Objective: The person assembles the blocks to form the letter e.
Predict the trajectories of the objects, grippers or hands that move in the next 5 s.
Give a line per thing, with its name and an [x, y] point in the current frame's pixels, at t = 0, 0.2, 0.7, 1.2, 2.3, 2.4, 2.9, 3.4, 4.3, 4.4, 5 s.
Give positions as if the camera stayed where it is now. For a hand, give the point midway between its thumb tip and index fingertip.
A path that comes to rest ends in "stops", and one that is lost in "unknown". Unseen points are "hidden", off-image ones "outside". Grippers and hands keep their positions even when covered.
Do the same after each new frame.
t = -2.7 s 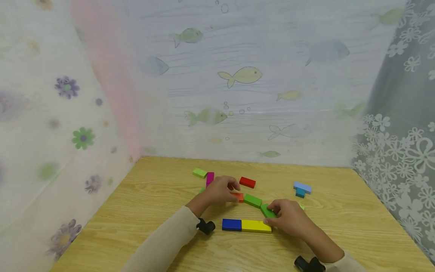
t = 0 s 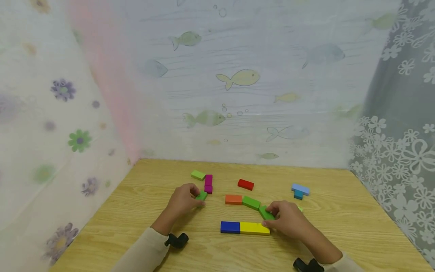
green rectangular block: [200, 197] [201, 197] [203, 198] [210, 200] [217, 203] stops
left hand: [201, 200] [200, 199] [201, 201] [206, 204] [212, 208] [213, 207] [213, 207] [214, 206] [215, 205] [215, 203] [213, 198]

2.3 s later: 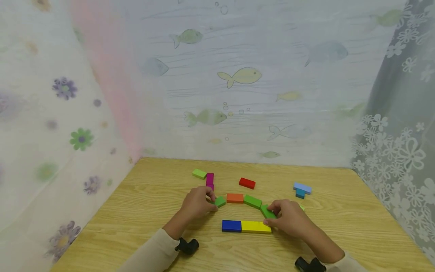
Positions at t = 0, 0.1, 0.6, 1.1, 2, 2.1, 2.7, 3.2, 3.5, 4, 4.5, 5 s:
left hand: [214, 206] [214, 206] [215, 205] [216, 205] [216, 203] [216, 202] [214, 196] [207, 189] [207, 185] stops

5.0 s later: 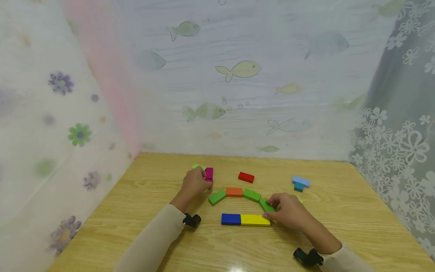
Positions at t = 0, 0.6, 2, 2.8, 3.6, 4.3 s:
small magenta square block: [209, 181] [207, 181] [212, 200] [215, 214] [217, 218] [217, 218]
left hand: [206, 181] [204, 181] [209, 201] [212, 214] stops

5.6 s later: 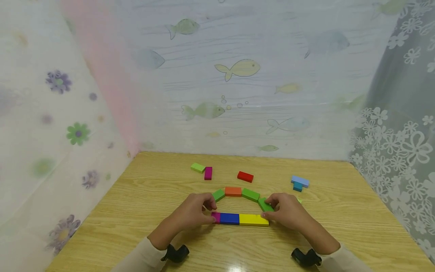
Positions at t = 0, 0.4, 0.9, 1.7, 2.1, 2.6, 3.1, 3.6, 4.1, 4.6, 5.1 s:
long magenta block: [208, 173] [208, 173] [208, 173] [208, 172] [208, 172] [208, 172] [205, 171] [203, 180] [198, 187] [195, 201] [195, 211]
left hand: [214, 215] [213, 203] [208, 184] [209, 174] [208, 175] [205, 175] [201, 175] [197, 185] [192, 192] [188, 206] [189, 216]

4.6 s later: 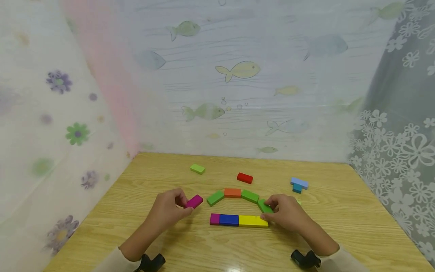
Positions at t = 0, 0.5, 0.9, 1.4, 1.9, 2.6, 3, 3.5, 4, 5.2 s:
long magenta block: [194, 202] [195, 212] [196, 216] [200, 221] [205, 219] [206, 217] stops
left hand: [187, 207] [188, 217] [192, 221] [198, 217] [201, 215] [203, 214] [205, 205] [207, 204] [207, 205] [202, 182]

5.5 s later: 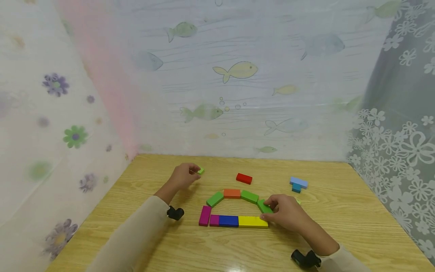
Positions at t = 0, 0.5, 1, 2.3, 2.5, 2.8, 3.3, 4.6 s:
lime green rectangular block: [198, 170] [197, 170] [196, 171] [191, 178] [188, 181] [188, 191] [190, 203] [200, 239]
left hand: [198, 173] [195, 170] [194, 171] [189, 179] [187, 182] [188, 190] [189, 199] [195, 233]

